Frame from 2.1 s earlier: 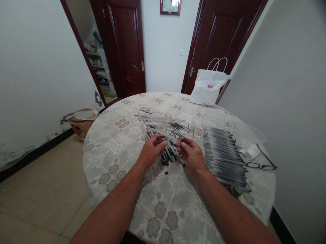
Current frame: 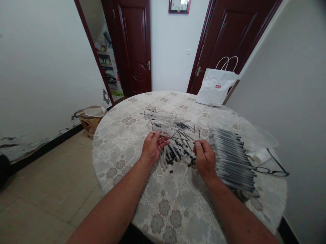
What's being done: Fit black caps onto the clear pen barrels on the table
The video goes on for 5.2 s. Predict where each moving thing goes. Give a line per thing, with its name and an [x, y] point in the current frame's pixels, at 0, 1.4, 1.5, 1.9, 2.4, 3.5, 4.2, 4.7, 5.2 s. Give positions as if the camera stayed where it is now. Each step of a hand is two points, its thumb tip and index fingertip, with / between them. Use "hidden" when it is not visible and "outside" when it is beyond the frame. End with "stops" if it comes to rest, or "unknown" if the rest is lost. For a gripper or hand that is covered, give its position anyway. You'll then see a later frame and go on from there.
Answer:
clear pen barrel: [159, 135] [166, 139] [168, 139] [170, 140] stops
small black end cap: hidden [179, 150] [181, 146] [180, 146] [183, 145] [182, 146] stops
left hand: [160, 131]/[160, 134] [169, 137]/[166, 135] [170, 138]/[168, 137] [174, 141]/[172, 139] [174, 141]/[172, 140] [178, 144]/[176, 143] stops
right hand: [198, 143]/[194, 147] [179, 153]/[178, 152] [182, 148]/[182, 147] [182, 148]/[182, 146] [184, 146]/[184, 145] [184, 148]/[183, 149] [184, 148]/[183, 152] stops

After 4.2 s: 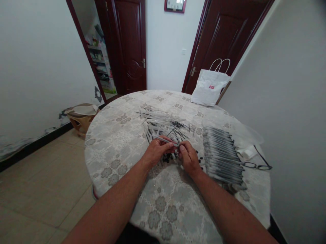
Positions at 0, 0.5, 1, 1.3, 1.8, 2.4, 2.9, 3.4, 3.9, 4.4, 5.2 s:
clear pen barrel: [167, 141] [168, 142] [167, 141] [168, 142] [169, 140] [172, 142] [194, 136] [192, 135] [189, 136] [179, 139] [176, 141]
left hand: [174, 144]/[173, 143] [174, 144]/[173, 144] [174, 144]/[173, 144] [174, 144]/[172, 144] [171, 141]/[171, 141] [172, 142]/[172, 142] [176, 158]/[179, 156] [172, 157]/[175, 155] [177, 154]/[176, 153] [157, 132]/[157, 129] [157, 132]/[158, 128]
right hand: [180, 147]/[178, 150] [179, 148]/[177, 149] [178, 148]/[177, 151] [178, 148]/[177, 151] [182, 146]/[182, 156] [179, 149]/[175, 150] [195, 138]/[192, 136] [194, 139]/[191, 137] [191, 141]/[187, 139] [184, 147]/[181, 145] [184, 147]/[181, 145]

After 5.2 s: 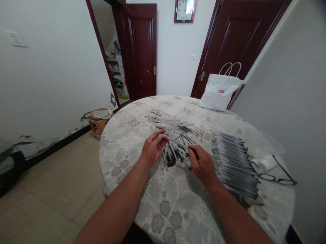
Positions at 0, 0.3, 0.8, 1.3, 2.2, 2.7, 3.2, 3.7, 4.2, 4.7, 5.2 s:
clear pen barrel: [181, 144] [179, 144] [176, 144] [175, 145] [228, 134] [224, 133] stops
thin black ink refill: hidden hidden hidden hidden hidden hidden hidden [178, 138] [180, 145] [175, 150] [176, 152]
left hand: [163, 135]/[164, 131] [166, 136]/[167, 133] [166, 135]/[166, 133] [168, 136]/[168, 133] [170, 138]/[169, 141] [166, 136]/[166, 139] [164, 136]/[164, 138] [162, 137]/[162, 139] [166, 140]/[167, 141] [166, 140]/[167, 142] [168, 142]/[170, 141]
right hand: [190, 151]/[187, 149] [188, 152]/[185, 150] [184, 154]/[181, 153] [181, 152]/[180, 156] [238, 136]/[235, 136] [230, 134]/[227, 132] [189, 150]/[188, 147] [184, 140]/[179, 135] [186, 149]/[180, 146] [178, 158]/[177, 154] [178, 159]/[178, 155]

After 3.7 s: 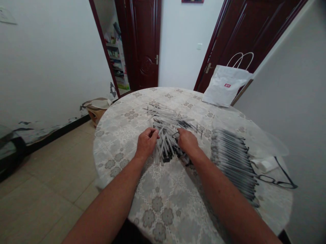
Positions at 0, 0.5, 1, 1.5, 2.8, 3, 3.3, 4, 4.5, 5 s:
clear pen barrel: [156, 134] [161, 136] [161, 136] [162, 137] [161, 135] [162, 135] [165, 138] [173, 145] [161, 135] [161, 137]
thin black ink refill: [176, 133] [178, 141] [172, 146] [173, 147] [174, 143] [174, 143] [175, 145] hidden hidden hidden
left hand: [159, 131]/[159, 134] [163, 135]/[164, 136] [163, 135]/[164, 137] [164, 137]/[167, 136] [164, 131]/[163, 133] [165, 132]/[163, 133] [169, 136]/[165, 135] [182, 152]/[179, 150] [160, 130]/[161, 133] [163, 132]/[161, 132]
right hand: [182, 136]/[178, 130] [183, 145]/[177, 142] [174, 154]/[174, 150] [174, 155]/[174, 151] [179, 151]/[174, 144] [180, 150]/[175, 144] [180, 151]/[176, 146] [192, 145]/[183, 141] [185, 148]/[183, 146] [178, 156]/[179, 157]

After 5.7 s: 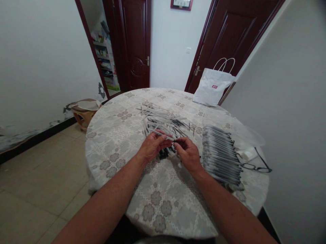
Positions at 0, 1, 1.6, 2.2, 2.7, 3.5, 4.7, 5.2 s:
clear pen barrel: [163, 136] [163, 136] [163, 138] [165, 139] [165, 138] [191, 133] [177, 136] [173, 138]
left hand: [167, 136]/[164, 134] [169, 138]/[167, 138] [169, 139]/[168, 138] [170, 140]/[168, 139] [170, 140]/[168, 139] [172, 145]/[175, 145] [154, 130]/[151, 127] [155, 131]/[155, 129]
right hand: [175, 144]/[176, 142] [178, 144]/[177, 143] [177, 145]/[177, 144] [177, 144]/[176, 148] [177, 144]/[177, 151] [192, 136]/[191, 133] [183, 143]/[180, 140] [181, 143]/[178, 141]

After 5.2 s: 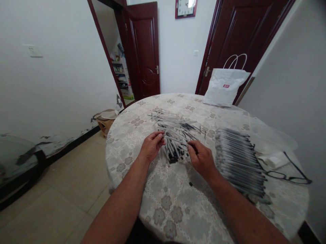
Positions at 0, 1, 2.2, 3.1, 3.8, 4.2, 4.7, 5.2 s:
clear pen barrel: [180, 142] [173, 144] [233, 129] [222, 128] stops
thin black ink refill: hidden hidden hidden hidden hidden [169, 151] [182, 139] [179, 139]
left hand: [163, 135]/[164, 133] [162, 133]/[161, 132] [172, 141]/[172, 142] [158, 132]/[161, 135] [152, 129]/[155, 133] [153, 130]/[155, 134] [157, 130]/[158, 134] [161, 131]/[162, 134]
right hand: [189, 147]/[186, 145] [180, 150]/[180, 151] [244, 131]/[240, 132] [179, 155]/[182, 156] [172, 157]/[166, 153] [174, 156]/[170, 155] [193, 141]/[193, 140] [190, 141]/[190, 140]

